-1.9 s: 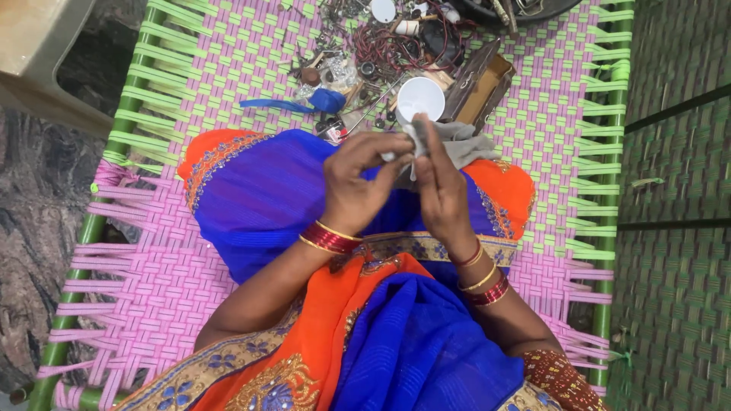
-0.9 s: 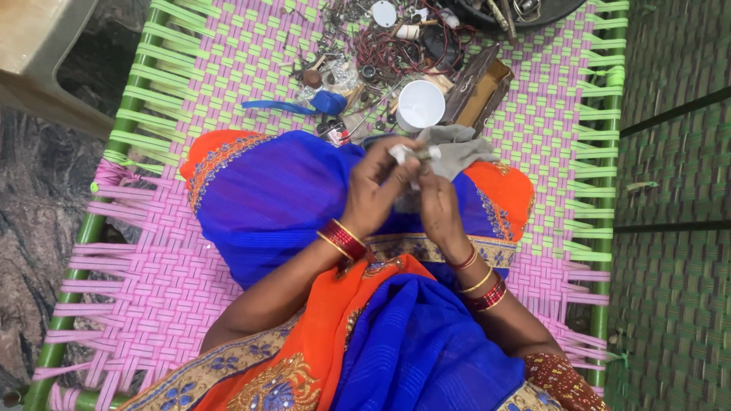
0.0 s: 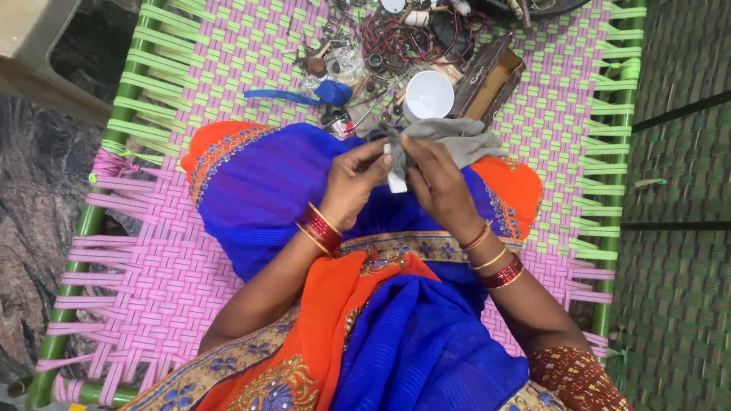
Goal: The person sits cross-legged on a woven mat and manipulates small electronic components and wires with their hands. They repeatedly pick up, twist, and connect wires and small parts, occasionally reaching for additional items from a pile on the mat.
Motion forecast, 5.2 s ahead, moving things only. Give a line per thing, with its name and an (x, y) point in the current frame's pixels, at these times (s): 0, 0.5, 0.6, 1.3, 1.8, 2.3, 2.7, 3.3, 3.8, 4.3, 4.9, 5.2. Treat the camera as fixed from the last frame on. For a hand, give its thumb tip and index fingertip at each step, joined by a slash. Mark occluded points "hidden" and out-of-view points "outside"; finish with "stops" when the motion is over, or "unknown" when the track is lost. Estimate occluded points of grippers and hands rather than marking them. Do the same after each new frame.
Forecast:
white plastic fitting with metal stem: (395, 169) (400, 175) (401, 176) (391, 166) (387, 156) (393, 153) (399, 164) (409, 168) (373, 148) (388, 144) (395, 110) hidden
grey cloth: (455, 142) (451, 145) (452, 147) (452, 145) (458, 141) (460, 143) (461, 145) (454, 149) (440, 150) (439, 148) (423, 147) (416, 145)
blue twine ball: (333, 92) (333, 92) (333, 92) (333, 92) (333, 92) (333, 92) (333, 92) (333, 92) (333, 92) (333, 92) (333, 92) (319, 95)
left hand: (389, 156)/(394, 142) (396, 170)/(400, 154) (399, 169)/(405, 154) (405, 176)/(399, 141) (396, 166)/(388, 132) (404, 164)/(395, 131) (407, 174)/(405, 145) (397, 177)/(407, 161) (376, 160)/(368, 138) (389, 154)/(381, 133) (402, 102)/(393, 94) unknown
right hand: (410, 169)/(405, 138) (403, 192)/(406, 183) (409, 186)/(402, 189) (413, 161)/(403, 168) (414, 156)/(405, 142) (417, 151)/(408, 136) (433, 136)/(418, 131) (422, 144)/(403, 146) (389, 176)/(384, 175) (382, 177)/(375, 168) (404, 160)/(382, 162) (396, 160)/(388, 172)

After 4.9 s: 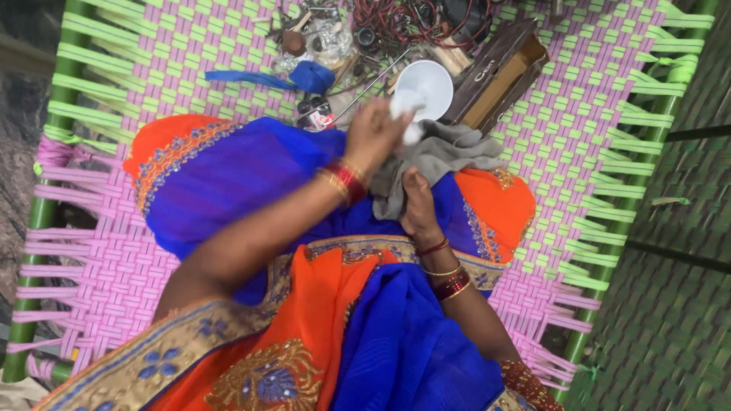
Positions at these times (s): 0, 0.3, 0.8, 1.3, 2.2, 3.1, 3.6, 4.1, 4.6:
white plastic fitting with metal stem: (405, 112) hidden hidden hidden outside hidden hidden hidden hidden
grey cloth: (434, 158) (426, 154) (421, 153) (431, 167) (440, 168) (449, 161) stops
blue twine ball: (312, 78) (301, 84) (286, 93) (274, 100) (275, 112) stops
thin dark metal rod: hidden hidden hidden hidden hidden (370, 151) (374, 154) (362, 139) (366, 142)
right hand: (411, 172)/(387, 170) (403, 170)/(394, 181) (392, 174)/(383, 183) (390, 192)/(384, 198) (400, 183)/(392, 187) (418, 172)/(416, 170) (398, 177)/(397, 171) (382, 172)/(379, 166) (392, 171)/(387, 176)

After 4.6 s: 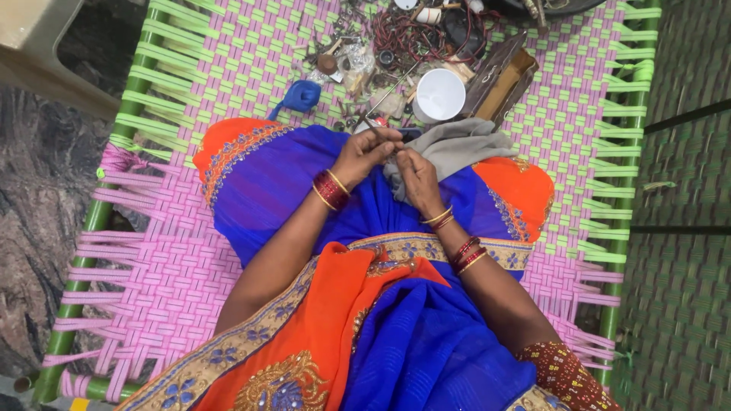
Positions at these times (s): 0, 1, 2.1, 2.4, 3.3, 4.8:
grey cloth: (450, 148) (448, 151) (428, 134) (457, 144) (455, 151) (439, 159)
thin dark metal rod: (376, 131) (376, 138) (384, 131) (381, 145) (375, 161) (391, 197)
left hand: (387, 145)/(394, 135) (383, 141)/(387, 144) (384, 134)/(389, 139) (386, 150)/(382, 153) (379, 165)/(364, 166) (394, 200)/(380, 196)
right hand: (400, 155)/(395, 164) (392, 155)/(392, 155) (428, 134)/(425, 110) (405, 151)/(392, 136) (388, 181)/(380, 155) (400, 196)/(395, 209)

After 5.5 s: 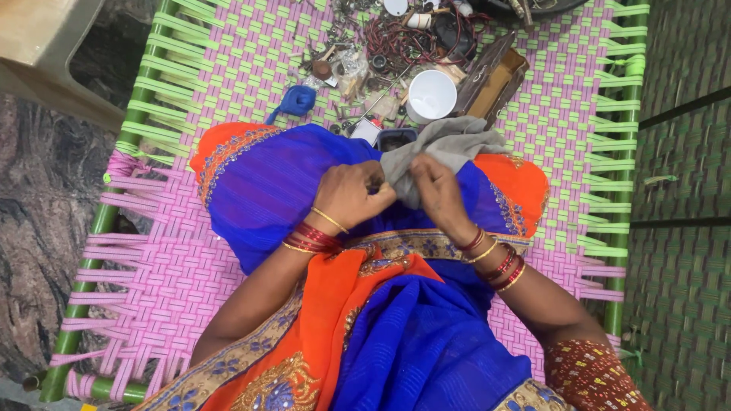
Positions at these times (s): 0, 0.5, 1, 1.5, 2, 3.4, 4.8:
grey cloth: (441, 148) (449, 139) (441, 144) (454, 139) (450, 137) stops
thin dark metal rod: (384, 185) (383, 177) (383, 168) (382, 160) (394, 153) (383, 160) (389, 156)
left hand: (391, 183)/(379, 180) (391, 161)/(391, 166) (366, 148)/(365, 152) (386, 165)/(377, 163) (385, 152)/(386, 153) (383, 165)/(383, 150) (386, 155)/(386, 158)
right hand: (415, 166)/(409, 173) (420, 156)/(415, 152) (461, 152)/(459, 145) (396, 156)/(394, 143) (419, 150)/(426, 136) (394, 163)/(392, 150) (396, 151)/(403, 140)

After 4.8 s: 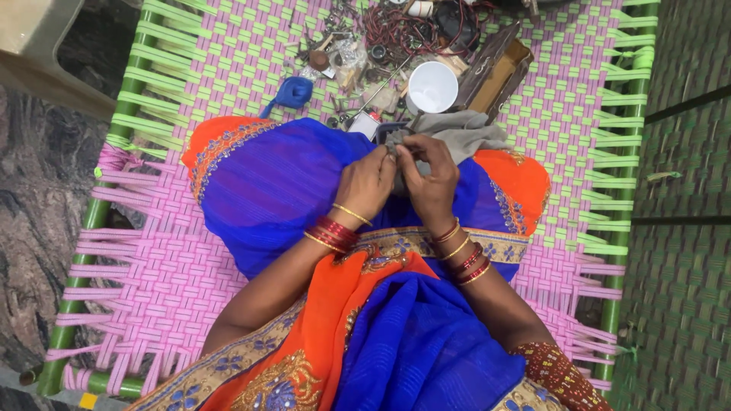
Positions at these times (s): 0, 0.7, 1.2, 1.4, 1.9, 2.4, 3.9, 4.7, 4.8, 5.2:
grey cloth: (452, 136) (451, 135) (454, 135) (453, 137) (440, 133) (435, 129) (447, 136) (436, 150) (433, 151) (450, 147)
thin dark metal rod: (392, 154) (394, 156) (396, 157) (396, 157) (404, 166) (419, 138) hidden hidden hidden hidden
left hand: (389, 154)/(388, 156) (389, 150)/(386, 142) (392, 157)/(390, 155) (395, 157)/(396, 171) (396, 156)/(400, 173) (421, 137)/(413, 156) outside (430, 13)/(428, 10) (416, 22)/(410, 22) (367, 95)/(374, 99)
right hand: (399, 149)/(406, 139) (402, 158)/(404, 147) (407, 158)/(403, 145) (406, 156)/(410, 143) (428, 150)/(424, 147) (458, 126)/(448, 121) (463, 120)/(448, 129) (449, 131)/(438, 136) (446, 134)/(435, 137) (466, 127)/(453, 118)

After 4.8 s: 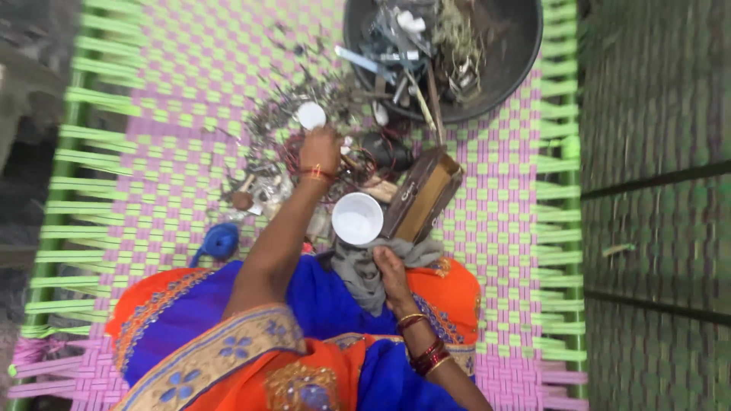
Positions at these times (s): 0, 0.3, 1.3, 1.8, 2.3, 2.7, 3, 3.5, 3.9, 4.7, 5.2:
grey cloth: (368, 269) (380, 271) (385, 279) (385, 264) (377, 263) (372, 268) (383, 259) (382, 259) (382, 263) (372, 264) (371, 271)
small metal piece: hidden (309, 227) (329, 283) (333, 272) (319, 266) (318, 263) (330, 271) (329, 270) (321, 279) (309, 274) (403, 90)
left hand: (337, 141)/(332, 140) (295, 222)/(304, 222) (323, 287)/(327, 289) (330, 284)/(327, 270) (314, 273)/(312, 264) (315, 266)/(311, 254) (325, 289)/(323, 275) (321, 282)/(323, 267) (327, 287)/(312, 281) (305, 270)/(308, 277) (396, 94)/(392, 88)
right hand: (378, 251)/(368, 253) (392, 252)/(379, 242) (338, 278)/(331, 284) (340, 267)/(341, 263) (327, 269)/(326, 260) (337, 266)/(333, 256) (331, 265)/(326, 259) (331, 262)/(326, 260) (324, 274)/(320, 269) (311, 280)/(321, 286) (316, 282)/(325, 290)

